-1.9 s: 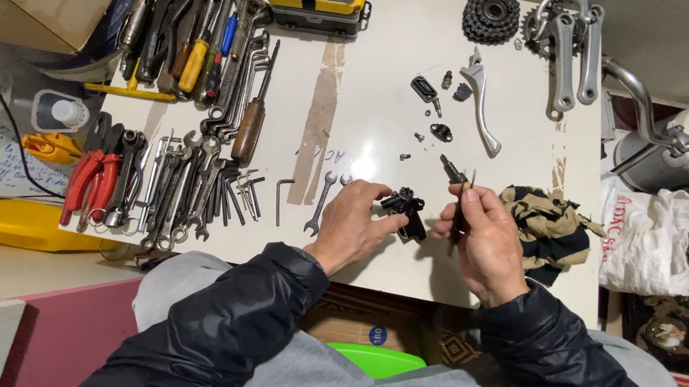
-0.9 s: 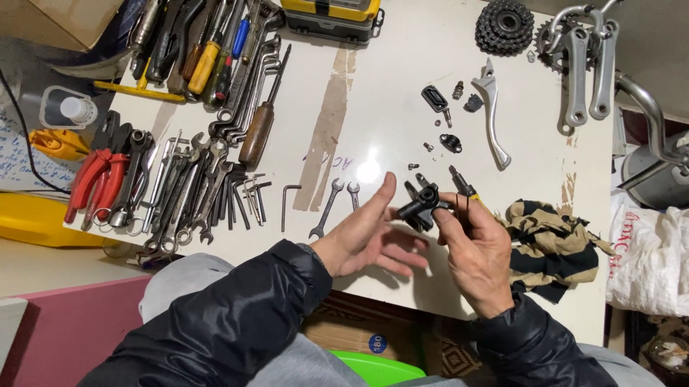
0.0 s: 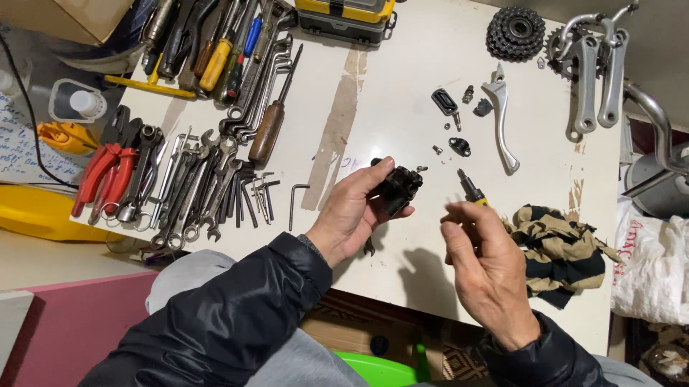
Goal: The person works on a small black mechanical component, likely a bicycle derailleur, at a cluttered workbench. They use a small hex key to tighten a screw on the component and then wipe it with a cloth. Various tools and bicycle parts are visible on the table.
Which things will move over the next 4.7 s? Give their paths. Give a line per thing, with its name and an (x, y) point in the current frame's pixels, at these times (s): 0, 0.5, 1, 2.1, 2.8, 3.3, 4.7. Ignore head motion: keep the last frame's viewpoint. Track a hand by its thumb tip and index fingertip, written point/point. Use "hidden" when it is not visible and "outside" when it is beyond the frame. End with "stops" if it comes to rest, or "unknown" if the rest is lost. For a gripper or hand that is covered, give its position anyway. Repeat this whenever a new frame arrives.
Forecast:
black brake master cylinder body: (396, 188) (403, 197) (404, 201) (406, 207) (405, 211) (406, 207) (407, 206)
thin metal tweezers: (463, 221) (444, 221) (445, 225) (443, 227) (434, 223) (440, 222) (435, 225)
left hand: (391, 163)/(400, 174) (403, 174)/(395, 183) (405, 177)/(394, 185) (419, 191)/(397, 193) (412, 182)/(420, 203) (411, 183)/(400, 196) (424, 187)/(402, 189)
right hand: (451, 228)/(448, 208) (436, 231)/(437, 205) (435, 231)/(433, 207) (436, 229)/(430, 218) (438, 229)/(437, 216) (436, 229)/(432, 221) (438, 233)/(423, 234)

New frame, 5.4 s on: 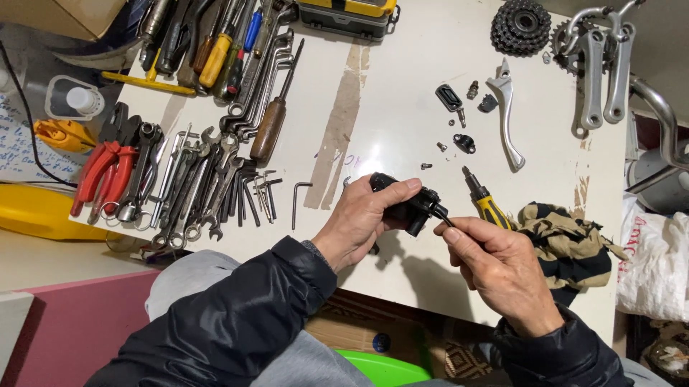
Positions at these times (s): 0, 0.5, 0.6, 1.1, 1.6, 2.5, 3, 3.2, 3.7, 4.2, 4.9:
black brake master cylinder body: (407, 204) (399, 200) (401, 210) (396, 208) (386, 191) (321, 125) (287, 112) (281, 108) (288, 111) (307, 113) (343, 147)
thin metal tweezers: (448, 223) (463, 219) (469, 214) (504, 164) (449, 179) (357, 203) (321, 200) (304, 197) hidden hidden hidden
small black rubber boot: (439, 212) (454, 203) (457, 199) (490, 155) (482, 122) stops
small open-end wrench: hidden hidden hidden hidden hidden (335, 208) (335, 208) (315, 207) hidden hidden hidden
small open-end wrench: hidden (367, 236) (367, 236) (367, 236) (367, 236) (367, 236) (325, 213) (302, 210) hidden hidden hidden
left hand: (418, 183)/(406, 192) (409, 176)/(387, 185) (418, 187)/(396, 191) (419, 184)/(401, 172) (402, 164)/(389, 152) (315, 86)/(317, 104) (275, 69)/(289, 94) (269, 66)/(286, 91) (280, 64)/(297, 92) (297, 70)/(310, 100) (343, 101)/(351, 122)
right hand: (449, 233)/(436, 233) (460, 228)/(445, 229) (461, 222)/(451, 231) (505, 175)/(504, 181) (500, 138)/(501, 134) (375, 206)/(381, 203) (340, 205)/(352, 200) (328, 199)/(336, 197) (310, 189)/(317, 188) (311, 205)/(327, 194) (474, 217)/(486, 201)

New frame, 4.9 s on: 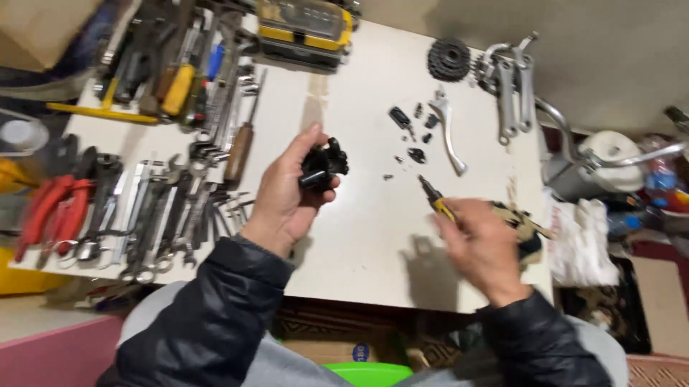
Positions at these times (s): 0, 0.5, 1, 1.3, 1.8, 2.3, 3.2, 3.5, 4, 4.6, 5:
black brake master cylinder body: (322, 166) (373, 199) (377, 199) (380, 205) (379, 208) (387, 218) (384, 224) (392, 230) (390, 224) (399, 230) (404, 234)
tan and black striped cloth: (520, 234) (499, 242) (491, 255) (443, 263) (469, 251) (444, 252) (433, 259) (434, 263) (438, 260) (427, 268) (430, 270)
left hand: (321, 125)/(326, 144) (377, 176)/(371, 179) (380, 188)/(365, 179) (387, 190)/(366, 183) (394, 201)/(363, 186) (410, 215)/(389, 196) (403, 218)/(387, 210) (418, 232)/(404, 216) (405, 215)/(394, 209) (403, 217)/(395, 212) (412, 223)/(402, 220)
right hand: (435, 218)/(443, 203) (506, 229)/(519, 208) (524, 224)/(521, 216) (450, 256)/(439, 239) (427, 249)/(426, 245) (433, 226)/(434, 216) (419, 242)/(421, 228) (422, 242)/(428, 232) (434, 238)/(440, 214) (416, 234)/(417, 238) (424, 241)/(422, 248)

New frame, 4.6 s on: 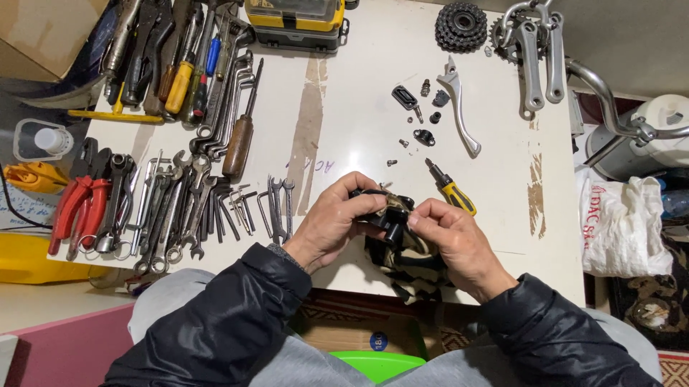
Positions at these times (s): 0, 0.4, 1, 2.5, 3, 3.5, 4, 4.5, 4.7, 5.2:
black brake master cylinder body: (383, 213) (388, 217) (387, 216) (387, 217) (370, 198) (378, 215) (377, 209) (381, 211) (380, 204) (388, 211)
tan and black striped cloth: (410, 253) (415, 255) (413, 253) (416, 260) (428, 247) (418, 258) (420, 248) (415, 252) (419, 247) (415, 253)
left hand: (386, 199)/(380, 194) (395, 205)/(387, 203) (383, 187)/(390, 191) (400, 212)/(381, 199) (373, 185)/(354, 171) (389, 213)/(376, 186) (391, 203)/(372, 186) (392, 214)/(381, 189) (390, 209)/(375, 186) (396, 215)/(387, 196)
right hand: (404, 217)/(406, 222) (415, 225)/(413, 232) (413, 214)/(415, 210) (416, 228)/(415, 230) (448, 203)/(444, 197) (409, 221)/(396, 211) (428, 214)/(428, 202) (411, 216)/(413, 207) (425, 212)/(427, 200) (411, 223)/(413, 212)

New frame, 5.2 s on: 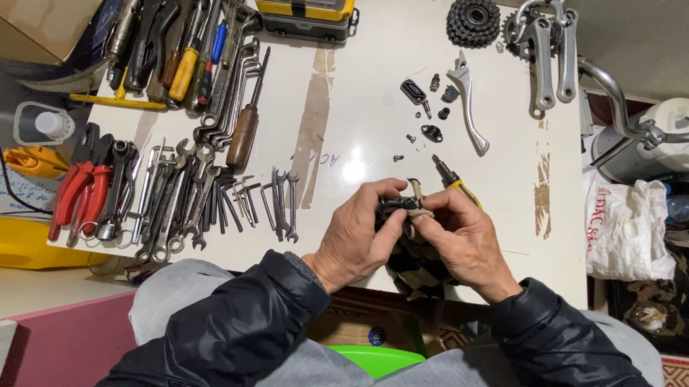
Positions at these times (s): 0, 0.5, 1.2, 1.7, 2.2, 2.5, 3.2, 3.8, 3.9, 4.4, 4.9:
black brake master cylinder body: (394, 207) (385, 199) (394, 203) (403, 205) (405, 208) (406, 216) (404, 215) (403, 219) (404, 221) stops
left hand: (402, 211)/(394, 193) (384, 182)/(370, 177) (407, 209)/(396, 181) (407, 217)/(397, 186) (404, 216)/(404, 187) (407, 223)/(409, 192) (401, 233)/(413, 196) (406, 234)/(412, 192) (408, 239)/(414, 198) (410, 241)/(418, 200) (411, 242)/(419, 203)
right hand: (416, 220)/(419, 209) (434, 205)/(438, 196) (414, 214)/(417, 204) (440, 198)/(444, 189) (434, 198)/(434, 187) (434, 206)/(439, 188) (437, 218)/(428, 215) (434, 234)/(431, 221) (435, 233)/(433, 221) (431, 242)/(427, 224) (432, 243)/(428, 224)

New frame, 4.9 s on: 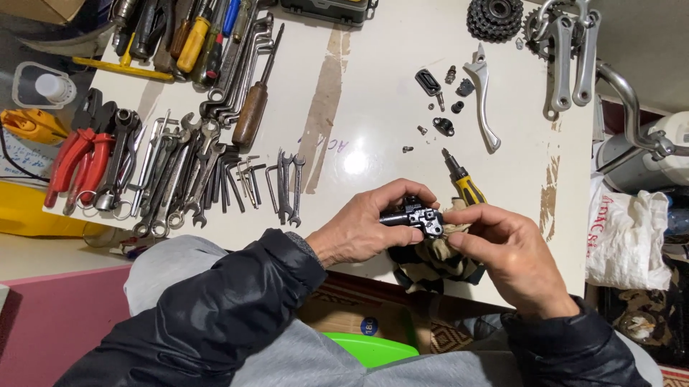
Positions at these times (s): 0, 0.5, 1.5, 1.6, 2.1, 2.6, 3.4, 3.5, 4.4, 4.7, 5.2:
black brake master cylinder body: (415, 217) (412, 211) (409, 210) (410, 210) (411, 210) (409, 206) (405, 205) (406, 205) (401, 198) (399, 197) (409, 201)
tan and black striped cloth: (435, 253) (433, 252) (430, 253) (431, 252) (427, 253) (412, 258) (409, 255) (407, 255) (434, 246) (416, 248) (415, 249)
left hand: (422, 236)/(432, 196) (419, 228)/(426, 189) (406, 214)/(422, 191) (409, 217)/(427, 194) (409, 216)/(427, 191) (409, 215)/(427, 188) (402, 205)/(422, 188) (401, 207)/(420, 189) (398, 189)/(413, 179) (392, 188)/(404, 177) (408, 195)/(416, 185)
right hand: (443, 238)/(440, 218) (440, 232)/(437, 208) (450, 226)/(445, 214) (439, 227)/(439, 197) (432, 236)/(441, 213) (423, 226)/(425, 224) (416, 222)/(414, 215) (410, 226)/(408, 217) (395, 241)/(396, 236) (444, 215)/(450, 209) (421, 213)/(425, 206)

